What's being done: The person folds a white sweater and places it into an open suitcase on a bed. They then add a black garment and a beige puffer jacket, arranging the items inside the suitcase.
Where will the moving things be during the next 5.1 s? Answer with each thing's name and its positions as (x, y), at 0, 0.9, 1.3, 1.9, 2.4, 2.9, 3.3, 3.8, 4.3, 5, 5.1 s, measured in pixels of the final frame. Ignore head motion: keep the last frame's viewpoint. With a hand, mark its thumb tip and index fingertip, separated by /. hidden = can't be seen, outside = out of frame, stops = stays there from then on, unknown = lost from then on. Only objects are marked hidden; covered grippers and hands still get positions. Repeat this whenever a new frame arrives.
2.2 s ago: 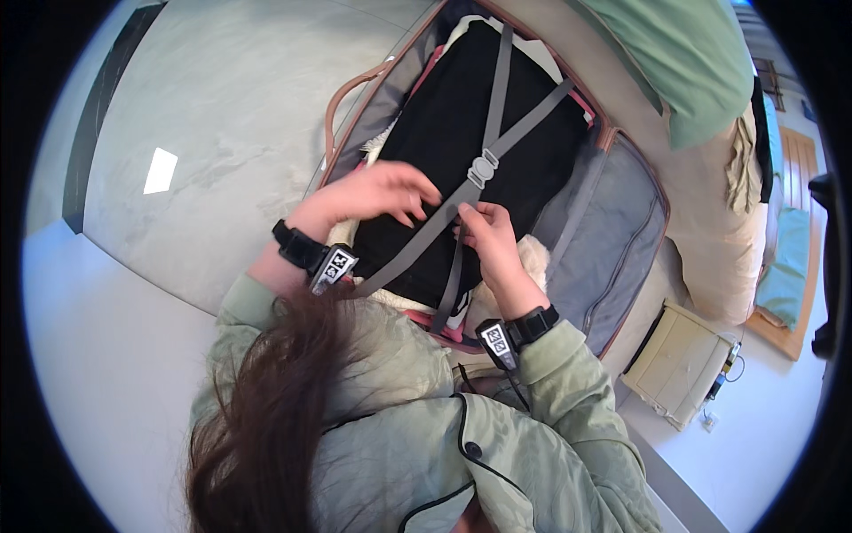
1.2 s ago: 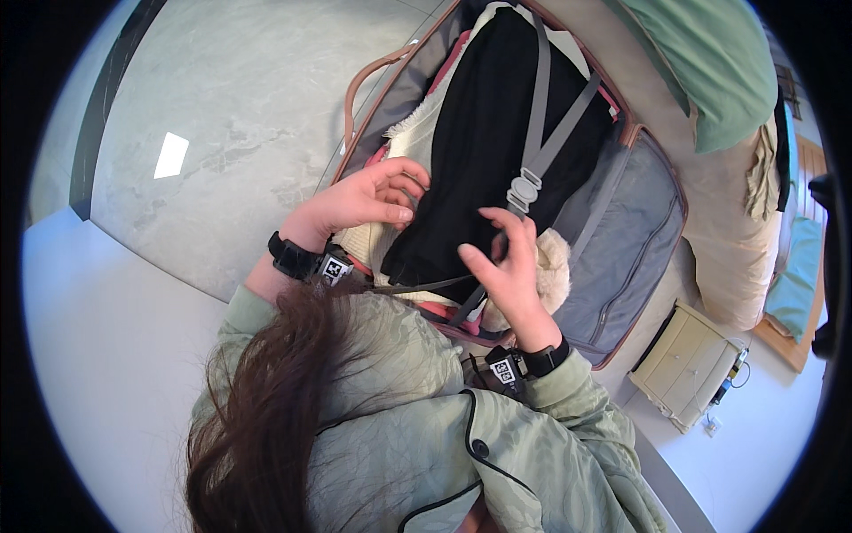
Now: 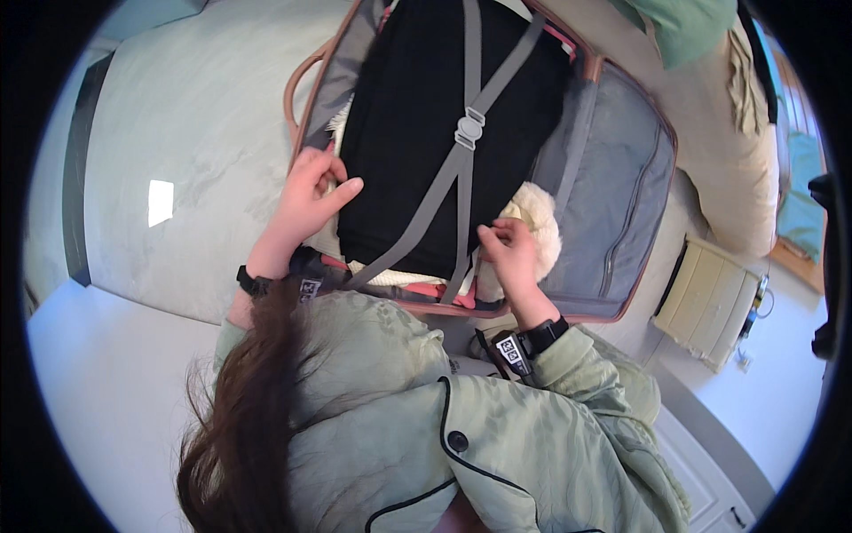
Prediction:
black folded garment: (442, 133) (450, 131) (449, 132) (446, 129) (447, 124) (434, 91) (490, 127) (485, 95) (515, 54) (520, 49) (521, 49)
white fringed knit sweater: (341, 127) (341, 127) (341, 127) (341, 127) (341, 127) (341, 127) (386, 138) (387, 119) (414, 126) (446, 127) (446, 128)
pink folded garment: (426, 289) (426, 289) (426, 289) (426, 289) (426, 289) (426, 289) (426, 289) (426, 289) (426, 289) (389, 144) (394, 144)
left hand: (356, 189)/(344, 174) (367, 205)/(368, 168) (367, 204)/(371, 189) (379, 228)/(376, 223) (357, 205)/(347, 215) (365, 252)/(387, 206) (343, 185)/(343, 151) (382, 235)/(412, 181) (381, 220)/(385, 174) (369, 166)/(352, 131) (366, 168)/(342, 136)
right hand: (481, 230)/(495, 224) (468, 216)/(475, 217) (473, 186)/(462, 209) (470, 220)/(471, 231) (478, 225)/(488, 223) (400, 183)/(385, 179) (529, 193)/(506, 176) (411, 135)/(439, 140) (477, 152)/(458, 120) (467, 155)/(466, 125) (468, 156)/(466, 126)

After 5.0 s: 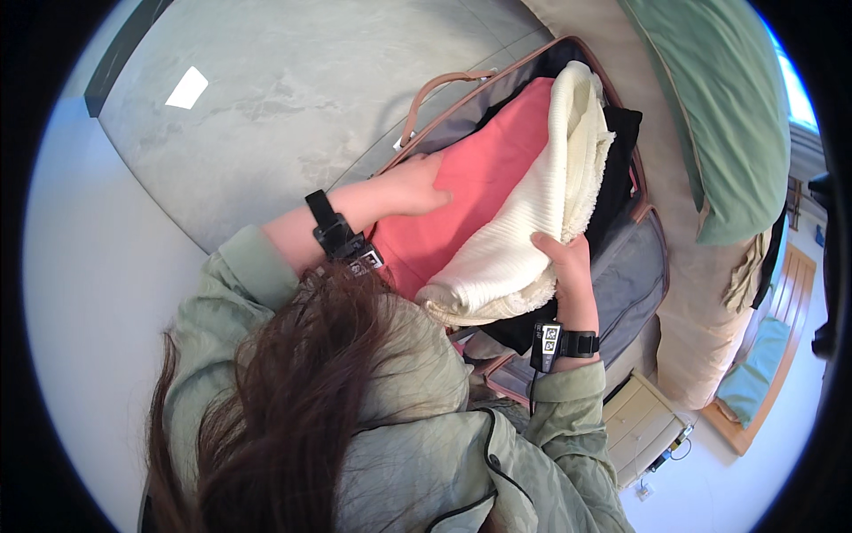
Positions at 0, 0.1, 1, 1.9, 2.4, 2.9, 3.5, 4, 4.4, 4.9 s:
black folded garment: (615, 180) (615, 180) (614, 180) (613, 180) (611, 183) (608, 183) (608, 183) (606, 185) (596, 193) (549, 208)
white fringed knit sweater: (535, 207) (535, 207) (537, 207) (542, 204) (543, 206) (538, 202) (539, 203) (534, 204) (520, 195) (483, 176)
pink folded garment: (469, 187) (468, 187) (481, 180) (495, 193) (494, 194) (491, 193) (492, 193) (480, 192) (456, 204) (400, 213)
left hand: (452, 197)/(447, 156) (441, 195)/(432, 154) (462, 223)/(448, 184) (448, 277)/(472, 240) (459, 262)/(474, 245) (476, 216)/(456, 196) (465, 223)/(457, 170) (455, 220)/(450, 172) (471, 176)/(473, 191) (464, 202)/(461, 151)
right hand: (536, 237)/(542, 211) (536, 238)/(541, 212) (534, 234)/(542, 208) (532, 233)/(540, 205) (530, 232)/(538, 204) (528, 229)/(538, 201) (528, 232)/(538, 202) (528, 229)/(538, 202) (530, 221)/(536, 201) (545, 241)/(549, 248)

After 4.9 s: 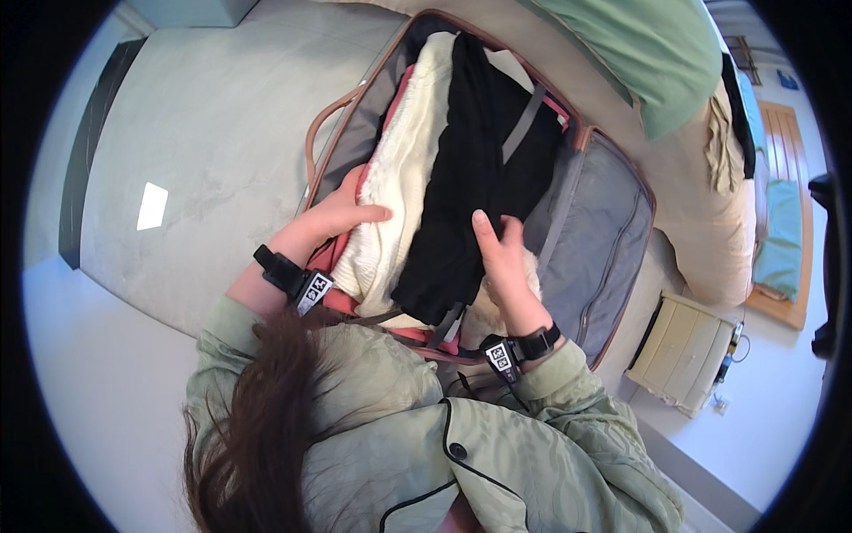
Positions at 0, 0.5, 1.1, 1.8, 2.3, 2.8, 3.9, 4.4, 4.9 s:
black folded garment: (473, 180) (451, 174) (438, 179) (438, 177) (454, 179) (440, 175) (420, 181) (445, 178) (443, 175)
white fringed knit sweater: (399, 180) (374, 191) (335, 226) (331, 233) (378, 321) (342, 334) (340, 326) (366, 304) (393, 314)
pink folded garment: (343, 247) (333, 248) (410, 333) (410, 334) (421, 339) (592, 163) (569, 134) (576, 121) (414, 332)
grey suitcase cross straps with buckle: (519, 133) (469, 192) (493, 200) (479, 193) (538, 247) (531, 252) (496, 221) (507, 234) (481, 191)
left hand: (384, 213)/(372, 167) (374, 181)/(374, 168) (373, 215)/(372, 178) (373, 215)/(378, 190) (379, 194)/(383, 174) (358, 134)/(353, 135) (337, 201)/(337, 180) (380, 194)/(375, 187) (379, 192)/(359, 178)
right hand: (478, 213)/(495, 216) (436, 213)/(461, 223) (478, 222)/(493, 240) (455, 254)/(461, 254) (519, 319)/(529, 320) (512, 311)/(524, 316) (445, 299)/(432, 310) (434, 356)/(429, 355) (448, 287)/(450, 294)

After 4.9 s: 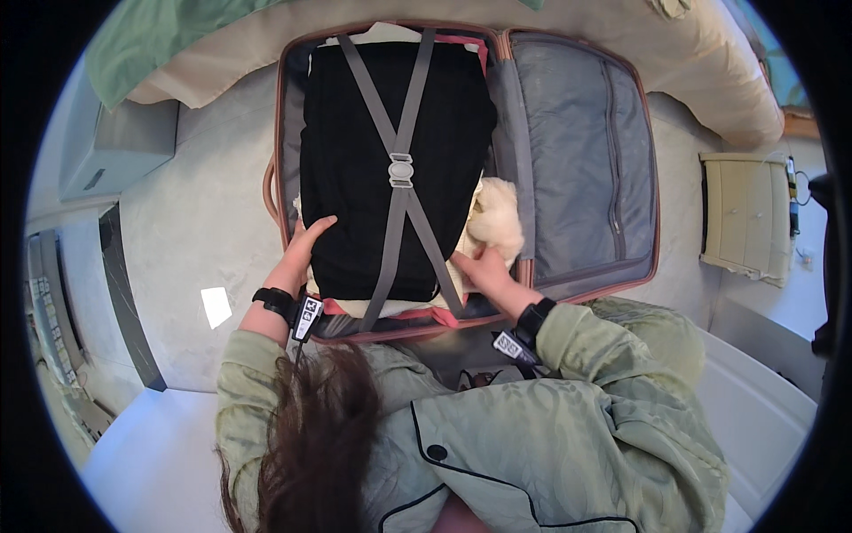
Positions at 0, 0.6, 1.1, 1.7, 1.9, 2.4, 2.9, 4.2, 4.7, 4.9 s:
black folded garment: (386, 167) (370, 179) (289, 220) (242, 248) (272, 232) (264, 219) (308, 185) (280, 211) stops
white fringed knit sweater: (406, 306) (478, 237) (389, 308) (337, 252) (337, 252) (337, 252) (340, 199) (342, 195) (352, 196) (342, 197)
pink folded garment: (426, 316) (412, 317) (252, 279) stops
left hand: (333, 217)/(324, 209) (345, 248)/(337, 226) (332, 269)/(321, 264) (313, 253)/(322, 248) (334, 260)/(344, 234) (409, 260)/(422, 225) (333, 244)/(322, 241) (343, 241)/(331, 217) (363, 255)/(370, 239) (361, 259)/(374, 252)
right hand: (452, 258)/(462, 263) (460, 253)/(473, 244) (411, 257)/(399, 236) (392, 261)/(369, 246) (432, 256)/(401, 213) (389, 199)/(367, 190) (394, 189)/(393, 191) (385, 227)/(362, 188) (414, 214)/(385, 197) (395, 207)/(381, 200)

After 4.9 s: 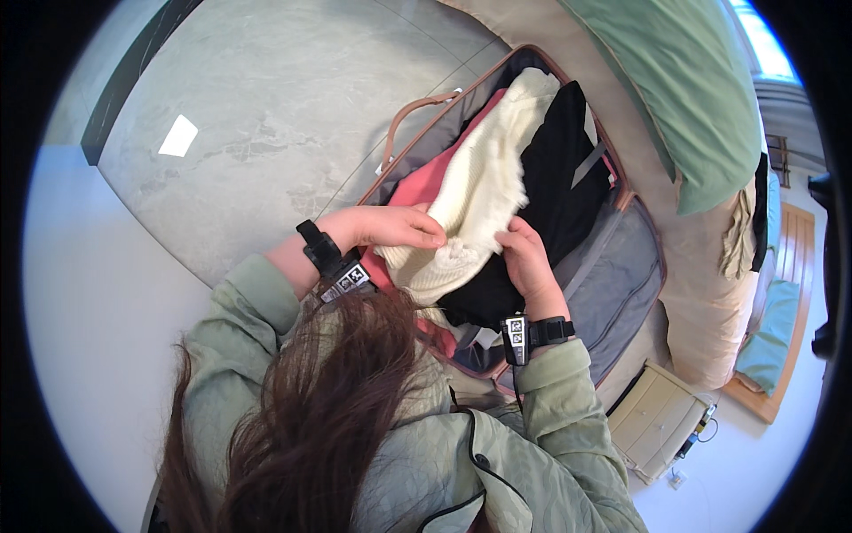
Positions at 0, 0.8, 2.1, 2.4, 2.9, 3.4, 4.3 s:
white fringed knit sweater: (477, 191) (462, 177) (467, 185) (474, 185) (525, 223) (574, 234) (756, 500)
left hand: (438, 247)/(442, 249) (405, 255)/(387, 244) (406, 266)/(423, 230) (423, 278)/(441, 260) (446, 280)/(463, 228) (418, 310)/(444, 284) (660, 406)/(601, 307)
right hand: (501, 237)/(491, 221) (447, 240)/(451, 244) (425, 278)/(451, 244) (454, 204)/(477, 210) (540, 253)/(529, 213) (648, 228)/(616, 177) (742, 501)/(760, 460)

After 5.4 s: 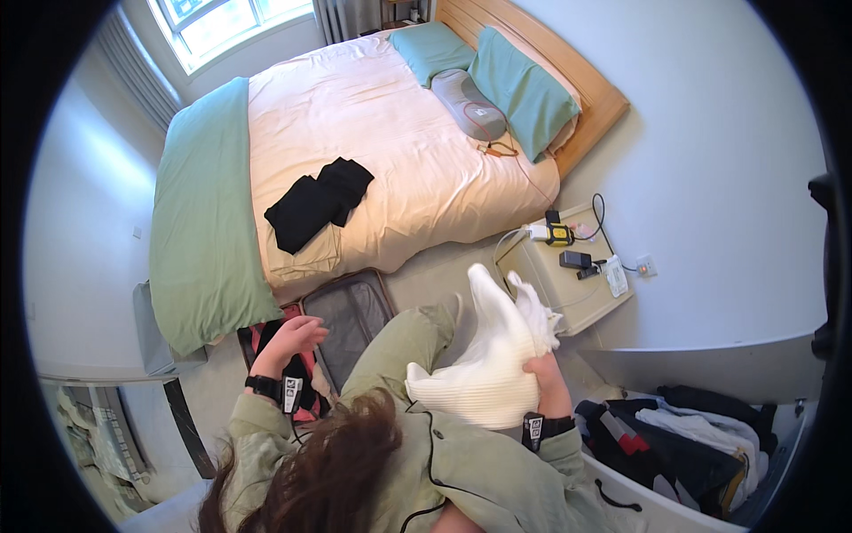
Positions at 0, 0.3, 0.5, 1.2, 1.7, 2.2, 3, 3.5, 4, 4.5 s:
white fringed knit sweater: (493, 360) (469, 240) (456, 165) (388, 138) (390, 170) (322, 120) (225, 279) (197, 329) (309, 239) (295, 328)
left hand: (318, 322)/(327, 324) (418, 239)/(433, 238) (443, 159)/(453, 162) (380, 168)/(392, 178) (323, 251)/(331, 250) (350, 147)/(330, 127) (266, 472)/(251, 493) unknown
right hand: (522, 365)/(513, 333) (488, 227)/(473, 200) (464, 135)/(451, 120) (398, 163)/(392, 152) (392, 150)/(393, 156) (368, 104)/(361, 109) (152, 130)/(145, 146) (90, 182)/(105, 220) (188, 271)/(203, 296) (339, 263)/(310, 307)

